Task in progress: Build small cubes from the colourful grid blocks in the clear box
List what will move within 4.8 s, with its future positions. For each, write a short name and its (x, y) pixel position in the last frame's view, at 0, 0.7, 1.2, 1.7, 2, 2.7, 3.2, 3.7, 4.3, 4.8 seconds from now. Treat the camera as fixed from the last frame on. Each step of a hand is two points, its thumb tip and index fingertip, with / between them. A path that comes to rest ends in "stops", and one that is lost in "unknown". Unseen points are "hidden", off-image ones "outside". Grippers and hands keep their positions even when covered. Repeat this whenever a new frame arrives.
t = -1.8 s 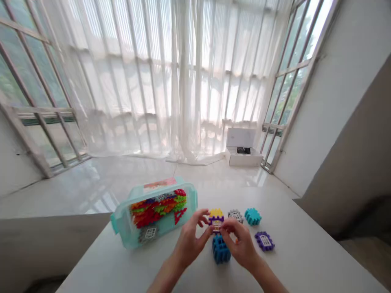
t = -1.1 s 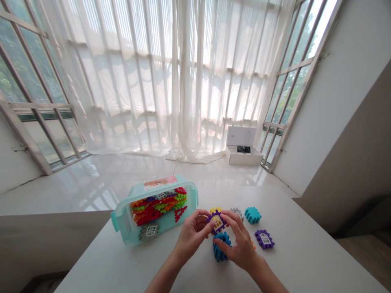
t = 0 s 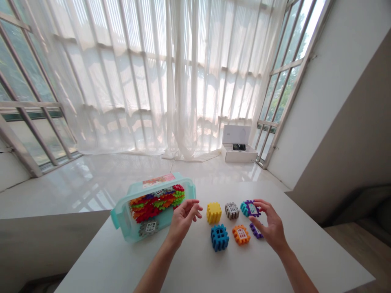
purple grid block with white window: (252, 208) (259, 227) stops
left hand: (199, 204)/(199, 203) (198, 204)/(197, 203) (199, 204)/(197, 204) (199, 205)/(198, 204) (199, 205)/(199, 204) (199, 206)/(198, 205) (200, 207)/(199, 205) (195, 204)/(194, 203) (180, 202)/(181, 199) (165, 202)/(167, 194)
right hand: (251, 216)/(253, 205) (259, 233)/(260, 225) (259, 236)/(259, 224) (258, 236)/(259, 221) (258, 236)/(259, 220) (258, 236)/(259, 220) (258, 234)/(259, 219) (262, 213)/(265, 203) (236, 205)/(234, 202) (258, 198)/(250, 197)

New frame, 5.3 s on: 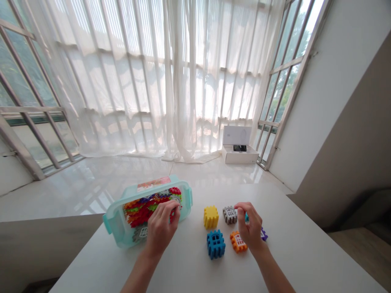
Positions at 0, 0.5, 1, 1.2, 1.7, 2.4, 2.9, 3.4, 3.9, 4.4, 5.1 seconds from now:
grey grid block with white window: (175, 204) (199, 210) (205, 219) (209, 222) (232, 206) (230, 213) stops
grey grid block with white window: hidden hidden hidden hidden hidden hidden hidden hidden hidden (164, 195) (174, 200)
left hand: (177, 209)/(180, 207) (194, 212)/(190, 204) (208, 222)/(205, 217) (212, 226)/(209, 223) (202, 214)/(201, 213) (199, 213)/(199, 211) (194, 210)/(192, 208) (169, 206)/(168, 197) (167, 206)/(168, 199) (164, 205)/(166, 197) (170, 203)/(170, 201)
right hand: (241, 210)/(235, 210) (224, 221)/(219, 219) (212, 233)/(212, 215) (210, 236)/(212, 216) (231, 211)/(234, 202) (230, 218)/(230, 208) (231, 212)/(234, 201) (231, 209)/(232, 203) (232, 208)/(232, 203) (231, 209)/(230, 203) (232, 208)/(230, 206)

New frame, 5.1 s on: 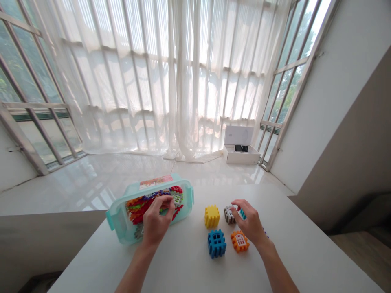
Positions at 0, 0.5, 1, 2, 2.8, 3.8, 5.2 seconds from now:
grey grid block with white window: (176, 199) (205, 216) (210, 223) (231, 212) stops
grey grid block with white window: (146, 229) (146, 229) (146, 229) (146, 229) hidden (194, 205) (209, 223)
left hand: (172, 201)/(172, 200) (201, 215)/(197, 207) (206, 221)/(204, 216) (199, 212)/(198, 210) (181, 215)/(182, 212) (187, 205)/(193, 198) (214, 226)/(212, 218)
right hand: (233, 208)/(231, 206) (213, 235)/(214, 212) (212, 235)/(211, 216) (231, 217)/(234, 213) (236, 208)/(238, 201) (235, 207)/(233, 206) (213, 235)/(212, 221)

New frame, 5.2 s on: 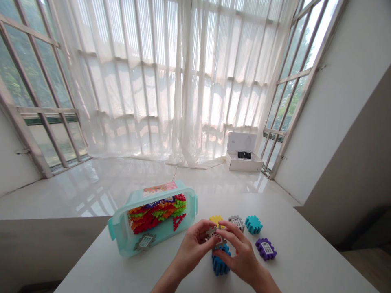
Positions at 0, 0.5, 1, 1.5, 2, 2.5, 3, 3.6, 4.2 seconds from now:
grey grid block with white window: (215, 235) (218, 233) (219, 235) (243, 212) (242, 214) (237, 222) stops
left hand: (220, 239)/(217, 230) (220, 235)/(216, 230) (222, 238)/(217, 233) (199, 214)/(198, 214) (195, 212)/(194, 213) (196, 213)/(195, 214) (195, 213)/(195, 215) (196, 213)/(196, 215) (142, 249)/(150, 239)
right hand: (219, 249)/(217, 233) (219, 245)/(219, 231) (218, 246)/(221, 229) (241, 217)/(244, 208) (240, 219)/(243, 211) (237, 226)/(238, 215) (236, 229)/(237, 214) (235, 229)/(238, 213) (243, 216)/(243, 208)

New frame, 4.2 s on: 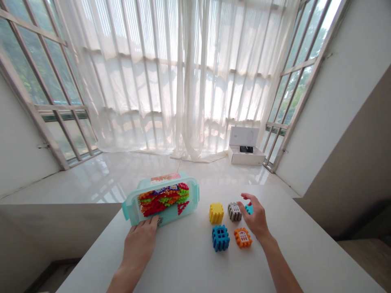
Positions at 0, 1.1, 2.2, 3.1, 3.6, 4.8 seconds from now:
grey grid block with white window: (156, 221) (219, 209) (232, 203) (234, 207) stops
left hand: (151, 229)/(157, 222) (216, 222)/(217, 207) (213, 210)/(208, 199) (206, 205)/(204, 199) (194, 198)/(193, 195) (163, 194)/(165, 190)
right hand: (240, 202)/(241, 196) (226, 218)/(226, 214) (231, 210)/(233, 199) (234, 213)/(235, 203) (235, 213)/(236, 203) (237, 204)/(240, 196)

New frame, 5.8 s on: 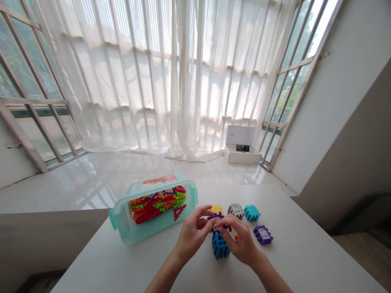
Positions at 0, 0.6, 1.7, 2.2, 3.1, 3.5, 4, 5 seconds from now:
purple grid block with white window: (218, 221) (218, 225) (264, 232) stops
purple grid block with white window: hidden hidden hidden hidden (155, 198) (169, 193) (206, 210) (213, 220)
left hand: (216, 221)/(214, 209) (218, 223)/(216, 219) (201, 208)/(201, 206) (201, 209)/(201, 208) (152, 202)/(154, 193) (164, 200)/(167, 194) (202, 223)/(206, 216) (215, 219)/(210, 216)
right hand: (222, 230)/(218, 228) (216, 237)/(216, 218) (265, 238)/(265, 227) (264, 239)/(264, 227) (277, 230)/(274, 224) (266, 210)/(260, 206) (214, 224)/(210, 212) (212, 230)/(215, 212)

